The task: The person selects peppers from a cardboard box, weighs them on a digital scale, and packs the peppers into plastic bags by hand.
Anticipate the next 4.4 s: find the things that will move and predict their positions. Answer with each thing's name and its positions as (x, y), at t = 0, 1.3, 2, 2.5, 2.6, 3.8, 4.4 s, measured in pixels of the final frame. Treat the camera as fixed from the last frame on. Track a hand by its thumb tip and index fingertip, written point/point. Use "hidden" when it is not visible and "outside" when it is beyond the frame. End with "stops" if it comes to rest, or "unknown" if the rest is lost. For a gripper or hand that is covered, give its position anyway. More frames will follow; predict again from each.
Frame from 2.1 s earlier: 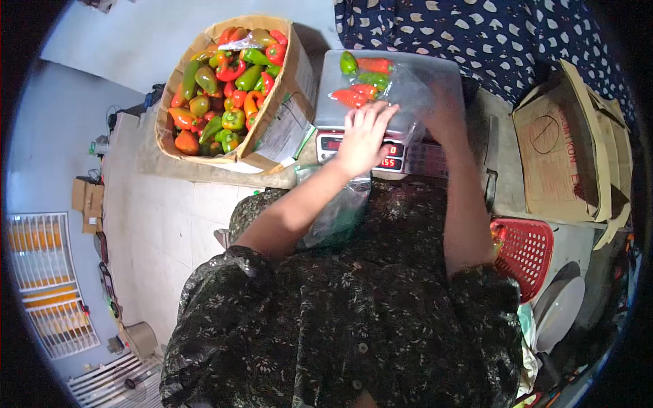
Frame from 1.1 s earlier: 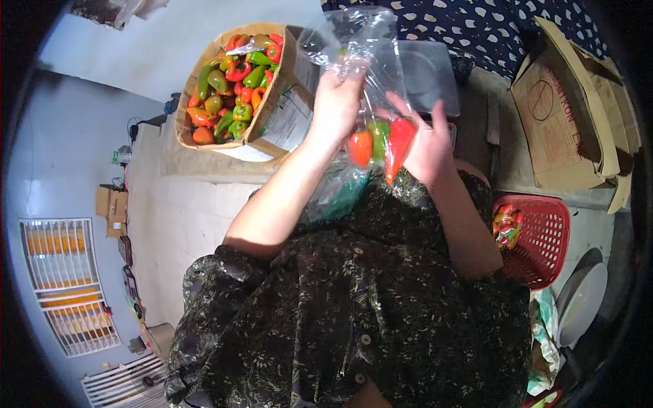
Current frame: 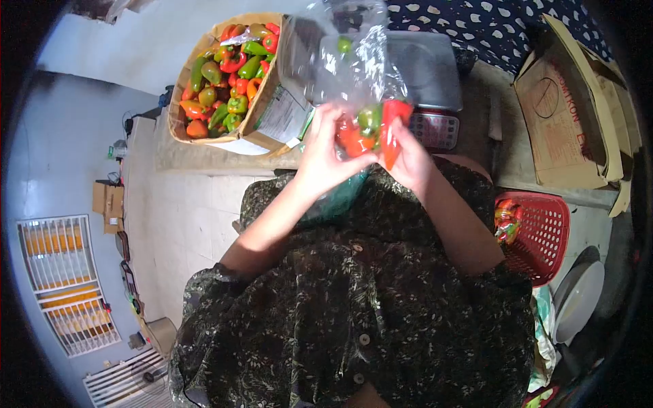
clear plastic bag of red and green peppers: (369, 114) (360, 139) (370, 150) (371, 149) (368, 149) (367, 127) (373, 138)
left hand: (372, 153)/(349, 106) (342, 79)/(348, 72) (345, 177)/(348, 148) (351, 157)/(352, 132) (352, 157)/(351, 134) (340, 133)/(332, 141) (344, 140)/(338, 145)
right hand: (397, 117)/(371, 107) (358, 148)/(352, 121) (377, 116)/(358, 119) (379, 118)/(360, 108) (377, 122)/(359, 111) (406, 105)/(384, 108) (396, 108)/(388, 117)

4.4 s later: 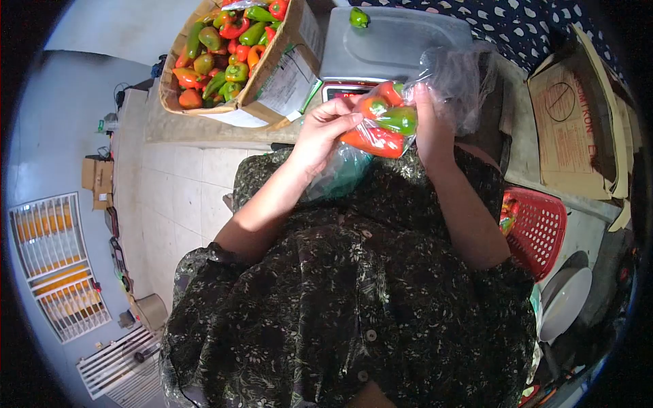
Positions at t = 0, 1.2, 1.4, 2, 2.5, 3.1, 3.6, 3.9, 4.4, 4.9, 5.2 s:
clear plastic bag of red and green peppers: (390, 117) (377, 131) (387, 136) (371, 108) (381, 119) (370, 147) (377, 100) (372, 98) (379, 84) (400, 58) (385, 68)
left hand: (358, 117)/(351, 122) (387, 148)/(389, 127) (409, 151)/(405, 113) (357, 91)/(362, 82) (350, 77)/(369, 76) (392, 91)/(389, 101) (349, 45)/(355, 50) (377, 124)/(364, 82) (370, 83)/(374, 65) (381, 40)/(387, 43) (369, 36)/(373, 35)
right hand: (418, 89)/(407, 97) (365, 137)/(354, 128) (315, 185)/(304, 177) (421, 85)/(397, 83) (407, 107)/(389, 77) (397, 138)/(368, 106) (384, 138)/(364, 104) (368, 139)/(392, 77) (393, 88)/(397, 59) (411, 59)/(411, 45) (402, 65)/(400, 49)

